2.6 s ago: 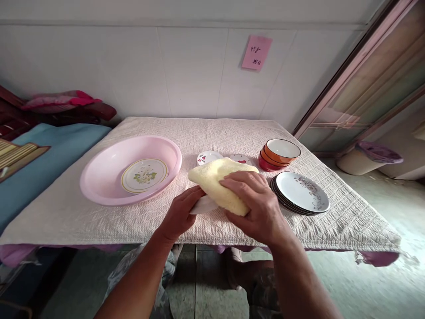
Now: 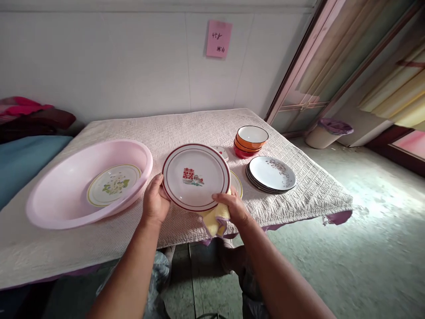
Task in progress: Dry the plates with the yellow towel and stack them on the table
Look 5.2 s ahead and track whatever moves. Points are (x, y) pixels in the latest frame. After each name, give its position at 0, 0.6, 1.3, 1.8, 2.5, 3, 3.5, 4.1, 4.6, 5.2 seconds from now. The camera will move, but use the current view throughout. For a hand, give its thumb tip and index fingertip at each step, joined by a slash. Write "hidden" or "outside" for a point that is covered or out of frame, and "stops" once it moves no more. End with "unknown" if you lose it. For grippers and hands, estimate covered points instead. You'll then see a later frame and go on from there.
yellow towel: (215, 221) (210, 219) (203, 224) (207, 223) (221, 218) (209, 223) (198, 227) (210, 237) (242, 229) (257, 226)
red-rimmed plate with red motif: (196, 177) (197, 173) (192, 174) (191, 176) (198, 183) (221, 214) (190, 187) (171, 171) (206, 180) (229, 186)
left hand: (163, 176)/(168, 172) (168, 176)/(176, 169) (167, 175)/(173, 168) (168, 174)/(174, 166) (172, 177)/(177, 175) (191, 187)/(196, 189) (171, 183)/(177, 180) (160, 179)/(168, 173) (182, 177)/(184, 177) (208, 184)/(204, 194)
right hand: (214, 196)/(209, 187) (209, 197)/(203, 190) (204, 200)/(201, 190) (210, 199)/(205, 185) (225, 183)/(211, 178) unknown

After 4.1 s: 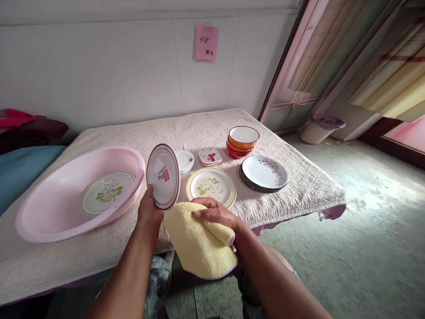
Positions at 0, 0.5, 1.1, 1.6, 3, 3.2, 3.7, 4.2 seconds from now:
yellow towel: (199, 241) (232, 231) (250, 227) (243, 223) (244, 221) (243, 223) (241, 224) (240, 221)
red-rimmed plate with red motif: (163, 176) (197, 184) (221, 188) (215, 187) (211, 187) stops
left hand: (153, 185)/(161, 178) (173, 182)/(176, 181) (200, 187)/(197, 197) (197, 186)/(193, 195) (193, 192)/(188, 198) (197, 194)/(191, 196) (198, 198)/(194, 195) (193, 190)/(192, 195)
right hand: (195, 214)/(192, 215) (225, 193)/(220, 201) (246, 191)/(247, 197) (239, 190)/(242, 196) (236, 189)/(235, 193) (234, 191)/(236, 198) stops

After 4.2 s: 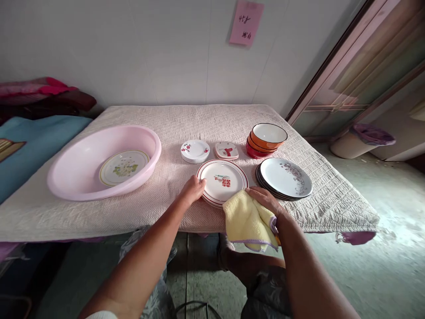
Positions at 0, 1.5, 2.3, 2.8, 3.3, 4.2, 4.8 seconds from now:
yellow towel: (249, 222) (244, 225) stops
left hand: (204, 182)/(202, 185) (201, 179)/(194, 185) (189, 181)/(194, 189) (192, 185)/(195, 189) unknown

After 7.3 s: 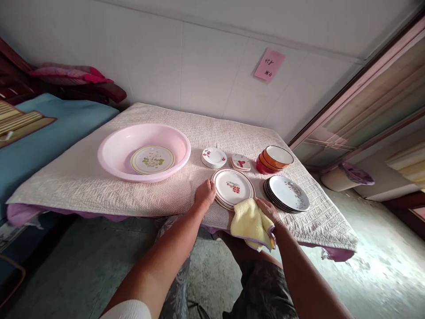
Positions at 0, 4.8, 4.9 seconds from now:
yellow towel: (252, 224) (280, 215) (280, 213)
yellow-rimmed plate with green floral motif: (152, 160) (210, 186) (217, 191)
left hand: (212, 185)/(213, 187) (191, 184)/(193, 181) (199, 186)/(201, 183)
right hand: (254, 198)/(256, 207) (307, 203)/(288, 204) (304, 199)/(287, 200)

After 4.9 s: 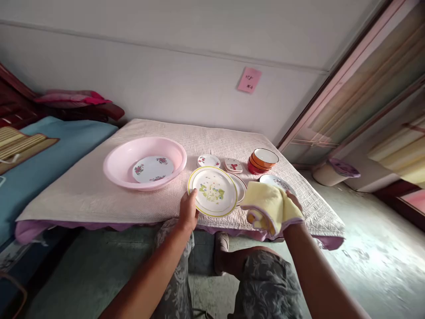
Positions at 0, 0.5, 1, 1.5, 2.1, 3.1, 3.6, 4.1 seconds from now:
yellow towel: (270, 207) (231, 183) (224, 166) (218, 171) (212, 172) (231, 175) (232, 170) (213, 184)
yellow-rimmed plate with green floral motif: (212, 191) (220, 187) (222, 193) (221, 190) (218, 182) (213, 185) (218, 188) (211, 178)
left hand: (196, 188)/(198, 186) (207, 183)/(213, 186) (205, 184)/(211, 183) (201, 182)/(209, 183) (191, 179)/(203, 177) (190, 178)/(200, 178) (198, 179)/(208, 179) (186, 179)/(198, 180)
right hand: (287, 192)/(275, 195) (234, 173)/(238, 163) (214, 180)/(208, 168) (212, 187)/(205, 174) (204, 190)/(195, 181) (230, 183)/(228, 171) (220, 175)/(215, 163) (208, 204)/(197, 194)

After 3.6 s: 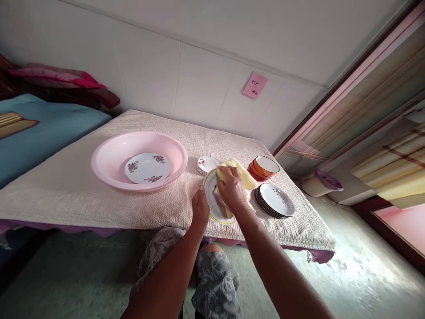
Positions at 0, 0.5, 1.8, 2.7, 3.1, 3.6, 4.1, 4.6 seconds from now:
yellow towel: (238, 177) (218, 192) (223, 194) (222, 170) (216, 178) (237, 184) (233, 172) (217, 196)
yellow-rimmed plate with green floral motif: (222, 196) (214, 184) (215, 183) (224, 198) (222, 189) (212, 188) (223, 195) (215, 185)
left hand: (202, 185)/(210, 184) (187, 183)/(199, 185) (203, 186)/(209, 186) (211, 191)/(213, 188) (198, 183)/(211, 180) (188, 179)/(201, 173) (201, 183)/(213, 179) (187, 181)/(207, 178)
right hand: (224, 181)/(220, 168) (212, 214)/(200, 202) (210, 211)/(205, 198) (216, 189)/(204, 173) (211, 197)/(203, 180) (233, 203)/(226, 187) (225, 181)/(221, 169) (214, 224)/(199, 207)

